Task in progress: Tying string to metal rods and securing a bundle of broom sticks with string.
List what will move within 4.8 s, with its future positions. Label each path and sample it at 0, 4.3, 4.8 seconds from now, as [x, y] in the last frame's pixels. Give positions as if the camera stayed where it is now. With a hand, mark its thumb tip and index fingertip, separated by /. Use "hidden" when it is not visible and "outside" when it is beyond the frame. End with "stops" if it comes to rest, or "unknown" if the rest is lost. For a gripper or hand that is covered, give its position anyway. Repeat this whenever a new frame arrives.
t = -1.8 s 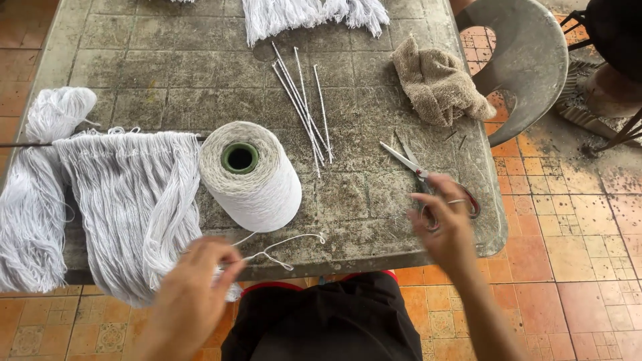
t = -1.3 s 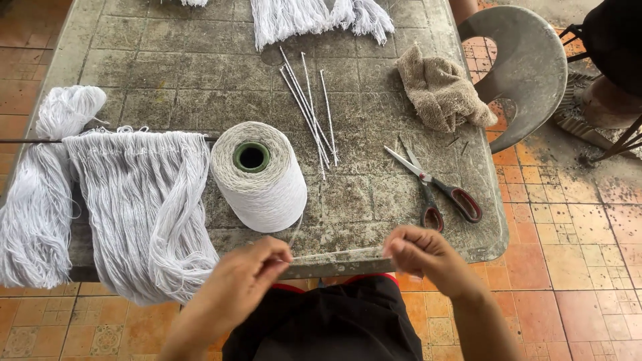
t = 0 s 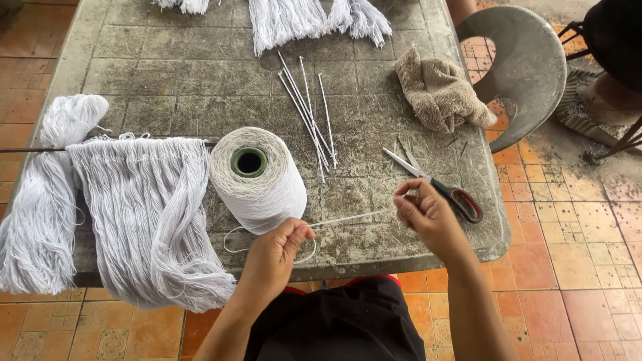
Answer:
left hand: [304, 230]/[311, 242] outside outside
right hand: [397, 205]/[397, 203] outside outside

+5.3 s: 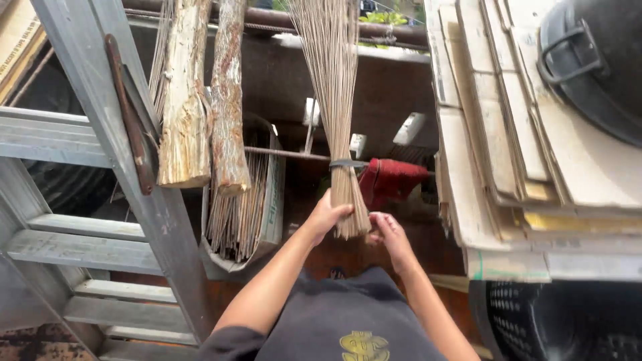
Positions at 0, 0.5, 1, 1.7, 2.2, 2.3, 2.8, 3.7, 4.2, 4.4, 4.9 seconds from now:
tied bundle of broom sticks: [337, 125] [355, 114] [345, 135] [342, 141] [341, 144] stops
left hand: [357, 208]/[345, 193] [343, 194]/[342, 182] [340, 187]/[341, 185] [335, 192]/[337, 188] [336, 198]/[334, 192] [335, 198]/[336, 193] [338, 198]/[336, 197] [342, 201]/[340, 200] [335, 191]/[332, 191] [341, 186]/[340, 185] [340, 183]/[342, 186]
right hand: [377, 216]/[368, 216] [343, 172]/[347, 162] [350, 201]/[364, 188] [345, 205]/[351, 190] [345, 204]/[353, 189] [345, 204]/[353, 189] [343, 205]/[353, 189] [342, 186]/[343, 186] [342, 178]/[342, 180] [343, 180]/[344, 182] [343, 180]/[345, 185]

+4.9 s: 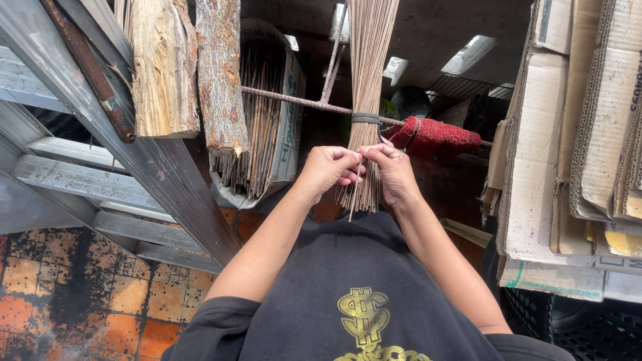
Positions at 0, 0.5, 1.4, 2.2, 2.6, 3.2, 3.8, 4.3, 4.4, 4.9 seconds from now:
left hand: [359, 159]/[362, 161] [358, 157]/[360, 161] [361, 165]/[363, 167] [358, 166]/[362, 166] [359, 164]/[363, 166] [356, 172]/[363, 172] [358, 172]/[364, 171] [358, 176]/[364, 171] [360, 178]/[365, 171] [359, 183]/[358, 181]

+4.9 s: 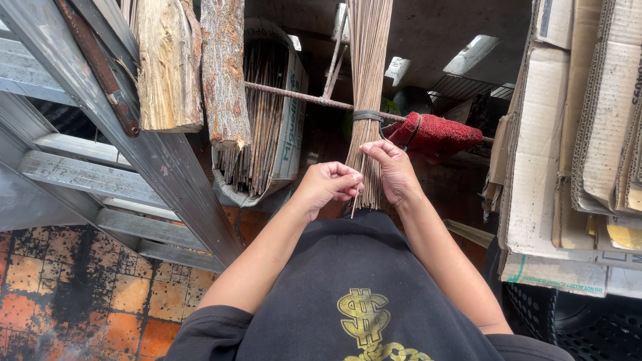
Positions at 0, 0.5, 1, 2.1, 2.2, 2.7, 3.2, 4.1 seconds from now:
left hand: [360, 176]/[359, 175] [358, 182]/[358, 179] [360, 180]/[357, 177] [353, 225]/[361, 217] [354, 230]/[360, 223] [356, 217]/[358, 212] [357, 195]/[351, 179] [366, 180]/[355, 176]
right hand: [368, 144]/[369, 146] [362, 147]/[363, 148] [361, 161]/[361, 151] [359, 165]/[363, 150] [360, 160]/[364, 145] [355, 195]/[357, 176] [368, 179]/[384, 164] [368, 193]/[384, 169]

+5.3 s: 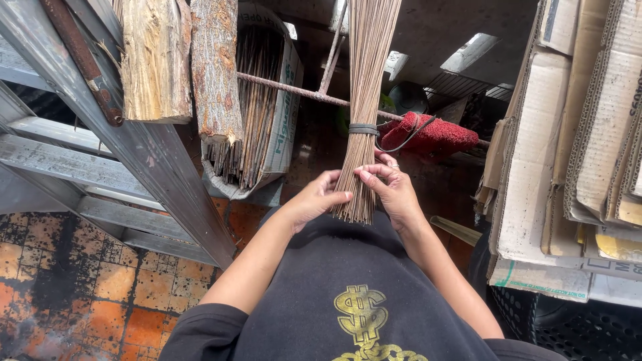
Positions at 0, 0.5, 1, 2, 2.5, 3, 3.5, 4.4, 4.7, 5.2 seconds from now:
tied bundle of broom sticks: [365, 102] [367, 93] [356, 72] stops
long thin broom stick: [359, 191] [362, 212] [339, 234] [326, 249] [240, 295] [298, 278] [206, 276] [277, 257] [258, 286] [224, 336]
left hand: [351, 195]/[347, 179] [354, 185]/[338, 162] [326, 290]/[337, 273] outside unknown
right hand: [359, 174]/[359, 169] [356, 215]/[361, 212] [299, 315]/[305, 313] [305, 277]/[309, 276] [303, 271]/[304, 272] [334, 353]/[335, 346] outside outside/[288, 355] outside/[272, 355] [239, 352]/[239, 349]

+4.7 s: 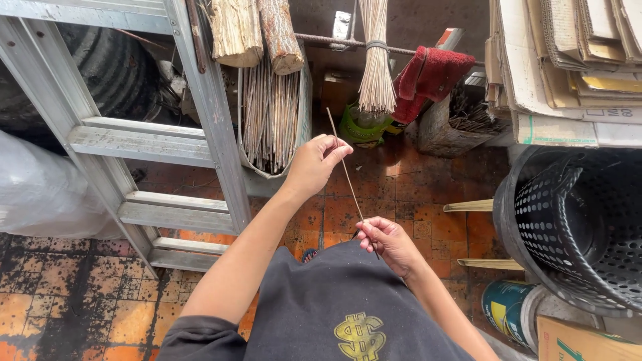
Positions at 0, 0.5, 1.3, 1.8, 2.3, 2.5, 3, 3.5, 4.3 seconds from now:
tied bundle of broom sticks: [376, 36] [376, 36] [376, 36] [376, 36] [376, 36] [376, 36] [372, 31] [380, 48] [379, 51]
long thin broom stick: [341, 155] [340, 143] [407, 133] [485, 48] [502, 54] [494, 36] stops
short thin broom stick piece: hidden hidden [518, 32] outside outside outside [417, 14] [404, 37] [404, 34]
left hand: [348, 149]/[348, 154] [310, 99]/[337, 78] [373, 148]/[386, 145] [472, 62]/[476, 64] [530, 14]/[529, 20] outside/[475, 6] [399, 57]/[376, 42] [384, 71]/[370, 55] [392, 75]/[383, 77]
right hand: [364, 225]/[359, 225] [341, 190]/[341, 190] [449, 99]/[441, 103] [638, 6]/[638, 2] [625, 9]/[623, 3] [580, 6]/outside [409, 61]/[407, 60] [394, 69]/[398, 68] [395, 74]/[398, 72]

